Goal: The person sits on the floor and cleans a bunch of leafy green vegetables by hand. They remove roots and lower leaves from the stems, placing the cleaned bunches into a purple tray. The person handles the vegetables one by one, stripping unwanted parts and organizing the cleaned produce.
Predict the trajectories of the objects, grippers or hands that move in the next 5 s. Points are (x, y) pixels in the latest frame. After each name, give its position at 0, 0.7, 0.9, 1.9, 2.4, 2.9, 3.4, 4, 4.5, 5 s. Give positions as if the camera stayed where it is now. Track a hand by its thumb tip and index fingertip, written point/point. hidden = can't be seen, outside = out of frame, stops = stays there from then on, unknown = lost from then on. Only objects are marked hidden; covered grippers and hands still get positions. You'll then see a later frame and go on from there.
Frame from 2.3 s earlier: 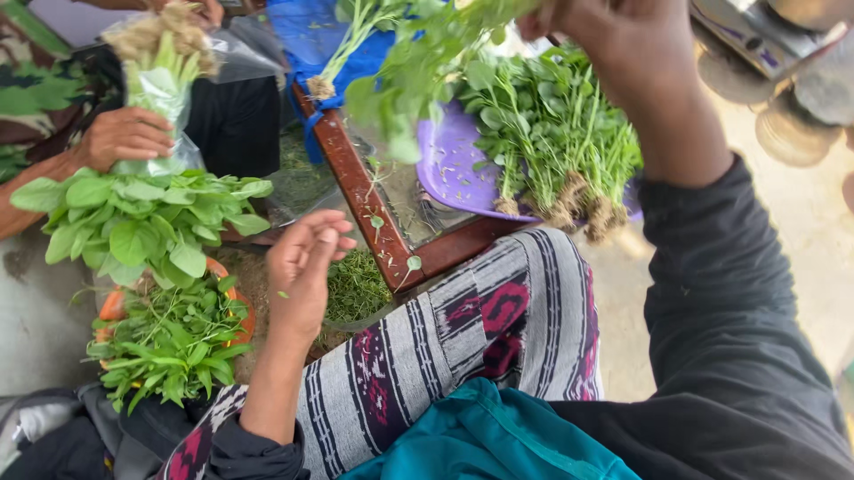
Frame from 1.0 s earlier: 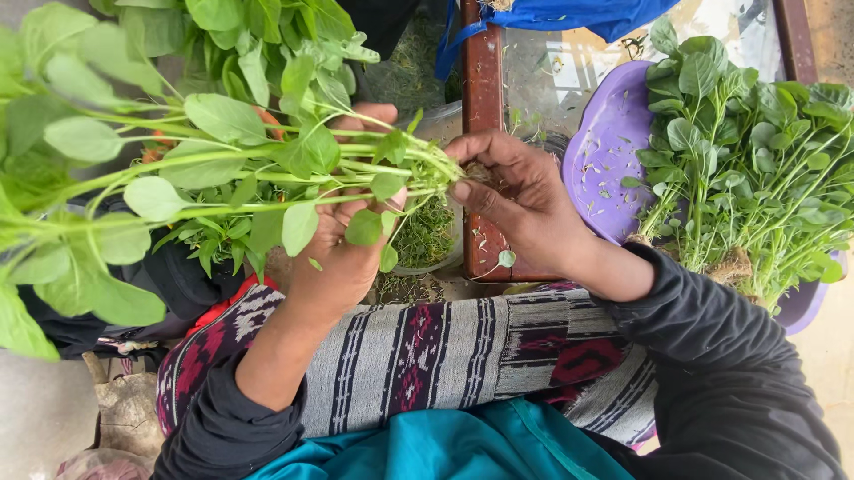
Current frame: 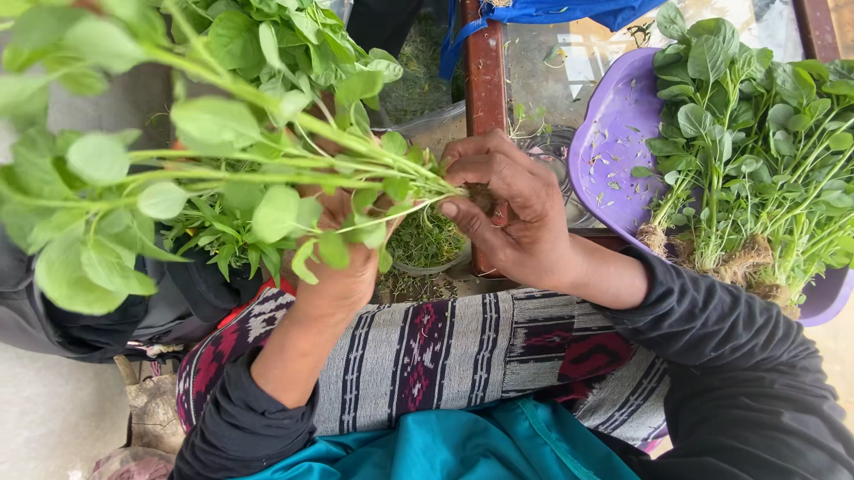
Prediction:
bunch of leafy greens with roots: (240, 153) (209, 111) (267, 61) (292, 87) (314, 101) (348, 99) (385, 104) (412, 116) (429, 118) (432, 121)
left hand: (394, 211)/(359, 157) (400, 200)/(384, 167) (422, 203)/(408, 178) (410, 211)/(378, 183) (425, 213)/(399, 179) (436, 218)/(412, 191) (429, 205)/(409, 195) (439, 225)/(417, 187) (433, 230)/(436, 194) (427, 224)/(412, 192)
right hand: (446, 200)/(451, 184) (463, 198)/(458, 163) (454, 216)/(442, 175) (472, 195)/(457, 172) (464, 213)/(455, 195) (472, 205)/(467, 194) (461, 253)/(441, 231) (462, 250)/(444, 217) (457, 251)/(451, 224) (478, 197)/(491, 169)

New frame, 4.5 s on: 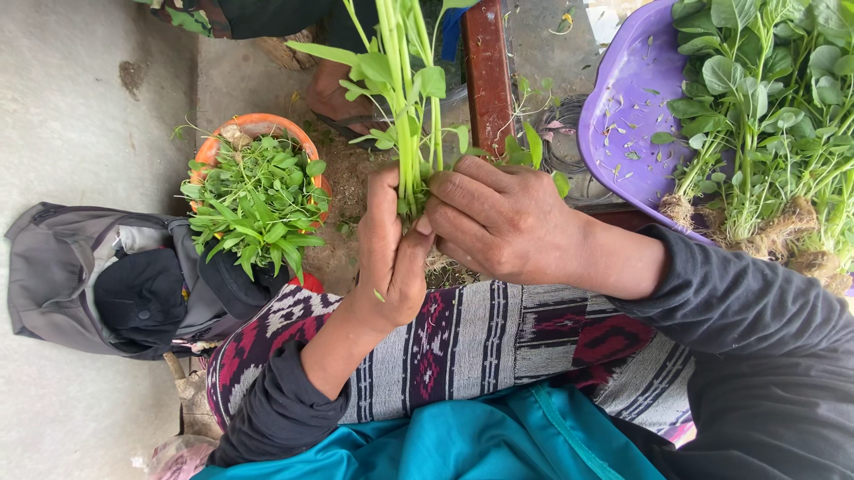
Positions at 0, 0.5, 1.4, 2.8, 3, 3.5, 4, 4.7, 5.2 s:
bunch of leafy greens with roots: (403, 93) (408, 96) (424, 98) (433, 104) (444, 103) (445, 113) (145, 182) (90, 28) outside
left hand: (419, 213)/(419, 175) (413, 207)/(396, 174) (414, 215)/(410, 195) (411, 207)/(410, 201) (418, 209)/(414, 201) (418, 208)/(410, 203) (131, 208)/(179, 185) (194, 179)/(180, 162) (260, 162)/(262, 127)
right hand: (448, 233)/(434, 206) (460, 175)/(466, 143) (461, 195)/(438, 162) (470, 224)/(427, 193) (460, 231)/(438, 203) (465, 204)/(458, 202) (334, 154)/(330, 157) (290, 123)/(269, 85) (311, 150)/(238, 156)

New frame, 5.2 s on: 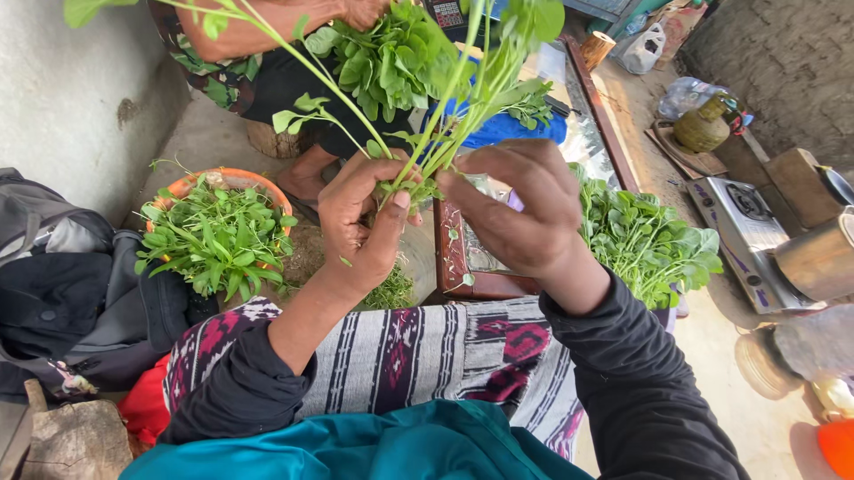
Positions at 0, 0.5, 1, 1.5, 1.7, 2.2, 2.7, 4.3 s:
bunch of leafy greens with roots: (427, 113) (418, 148) (426, 176) (433, 177) (429, 174) (438, 199) (431, 209) (342, 180)
left hand: (404, 191)/(412, 175) (404, 209)/(411, 202) (400, 222)/(401, 216) (402, 246)/(408, 226) (402, 245)/(405, 228) (398, 251)/(407, 230) (405, 259)/(408, 237) (340, 193)/(342, 198)
right hand: (457, 189)/(450, 175) (417, 218)/(417, 201) (469, 188)/(472, 185) (437, 242)/(425, 222) (434, 238)/(428, 219) (498, 191)/(498, 177) (468, 228)/(462, 209) (319, 141)/(327, 123)

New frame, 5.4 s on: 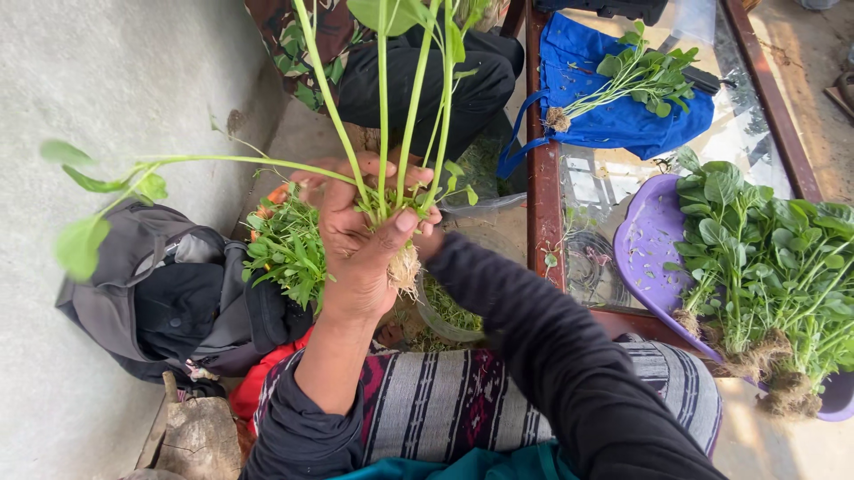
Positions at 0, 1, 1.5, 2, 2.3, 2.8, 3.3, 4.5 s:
bunch of leafy greens with roots: (380, 133) (409, 154) (394, 168) (372, 169) (365, 166) (370, 166) (349, 163) (360, 178)
left hand: (412, 214)/(387, 166) (445, 222)/(430, 206) (440, 216)/(425, 209) (417, 206)/(399, 200) (414, 202)/(398, 200) (419, 213)/(405, 206) (390, 207)/(382, 196) (419, 198)/(402, 179)
right hand: (347, 169)/(331, 165) (500, 183)/(523, 140) (479, 206)/(497, 168) (482, 203)/(504, 174) (475, 210)/(468, 195) (460, 236)/(443, 215) (445, 243)/(428, 229) (452, 234)/(444, 224)

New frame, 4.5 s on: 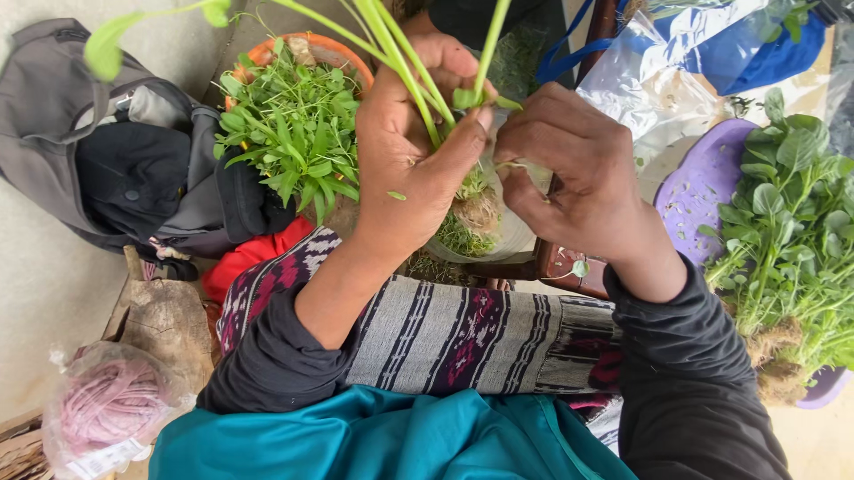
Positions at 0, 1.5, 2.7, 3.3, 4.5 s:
bunch of leafy greens with roots: (407, 67) (314, 71) (419, 96) (407, 97) (379, 87)
left hand: (482, 112)/(466, 80) (453, 95)/(447, 58) (541, 183)/(517, 120) (535, 210)/(529, 132) (513, 155)/(506, 99)
right hand: (511, 170)/(505, 155) (556, 91)/(513, 101) (549, 198)/(542, 180) (543, 182)/(556, 172) (539, 187)/(556, 154)

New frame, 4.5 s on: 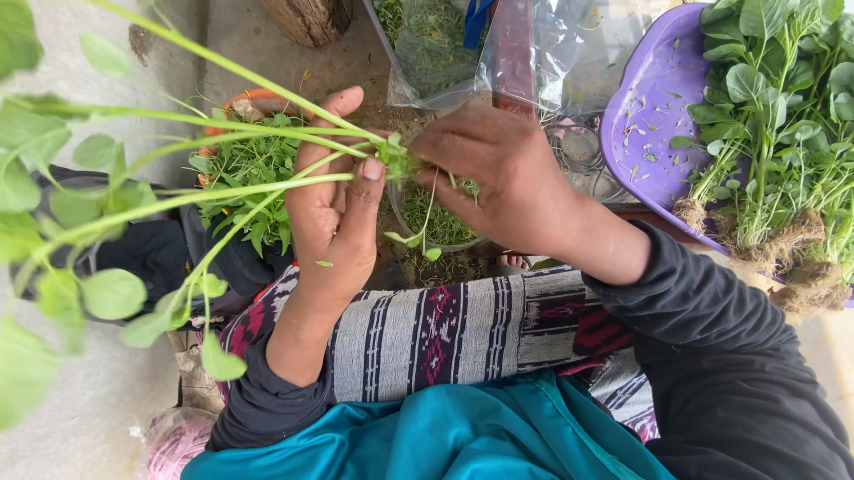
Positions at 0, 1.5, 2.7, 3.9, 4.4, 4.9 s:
bunch of leafy greens with roots: (207, 160) (224, 177) (221, 180) (237, 173) (222, 159) (243, 152)
left hand: (378, 162)/(354, 109) (429, 198)/(373, 116) (430, 193)/(376, 117) (424, 206)/(372, 129) (420, 198)/(364, 124) (440, 214)/(395, 125)
right hand: (426, 179)/(416, 146) (419, 185)/(427, 172) (421, 180)/(423, 168) (426, 158)/(426, 143) (454, 197)/(420, 165) (469, 169)/(432, 130)

